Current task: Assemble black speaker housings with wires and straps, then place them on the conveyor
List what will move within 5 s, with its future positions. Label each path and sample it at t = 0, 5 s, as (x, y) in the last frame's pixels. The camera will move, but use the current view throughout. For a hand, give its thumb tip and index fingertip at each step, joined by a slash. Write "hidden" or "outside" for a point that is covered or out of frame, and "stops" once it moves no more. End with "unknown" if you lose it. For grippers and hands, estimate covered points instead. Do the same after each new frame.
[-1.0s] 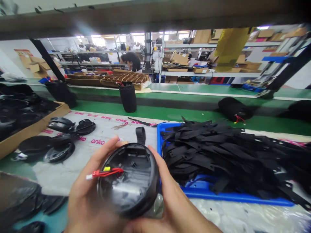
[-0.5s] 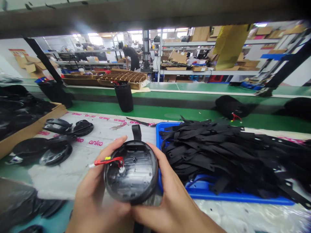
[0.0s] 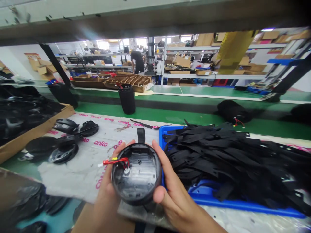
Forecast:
black cylindrical speaker housing with wires: (137, 174) (156, 101)
right hand: (151, 199)/(153, 143) (148, 139)/(125, 129)

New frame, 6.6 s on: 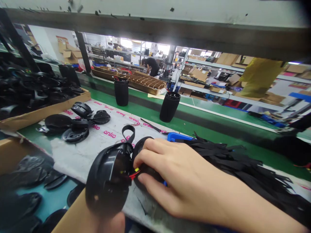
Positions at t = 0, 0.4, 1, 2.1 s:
black cylindrical speaker housing with wires: (143, 162) (144, 158) (154, 165) (154, 164)
black end cap with strap loop: (109, 178) (109, 188) (126, 163) (149, 160)
left hand: (122, 198)/(109, 178) (135, 178)/(135, 167) (147, 180)/(136, 157) (148, 180)/(147, 134)
right hand: (142, 176)/(139, 176) (138, 172)/(138, 168) (163, 157)/(147, 147) (150, 200)/(153, 137)

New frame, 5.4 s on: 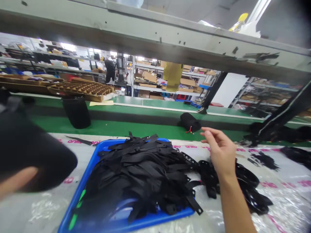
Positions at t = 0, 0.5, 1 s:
right hand: (206, 129)/(203, 128) (197, 151)/(196, 147) (196, 162)/(192, 164)

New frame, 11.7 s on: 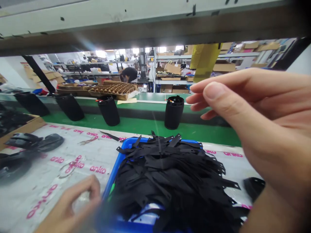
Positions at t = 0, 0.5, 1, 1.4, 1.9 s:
green-handled screwdriver: (112, 188) (100, 191) (112, 187) (161, 148) (151, 141)
round black plastic cap: (14, 167) (14, 167) (14, 167) (6, 170) (106, 137)
left hand: (102, 193)/(98, 198) (89, 202)/(90, 209) unknown

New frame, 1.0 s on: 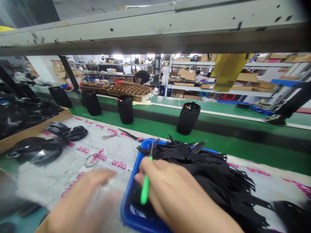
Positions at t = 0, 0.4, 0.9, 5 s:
green-handled screwdriver: (146, 181) (219, 151) (197, 144) (192, 180)
round black plastic cap: (47, 154) (49, 151) (159, 134) (142, 150)
right hand: (145, 181)/(143, 183) (187, 135)/(192, 153) (171, 129)/(167, 124) (171, 172)/(166, 171)

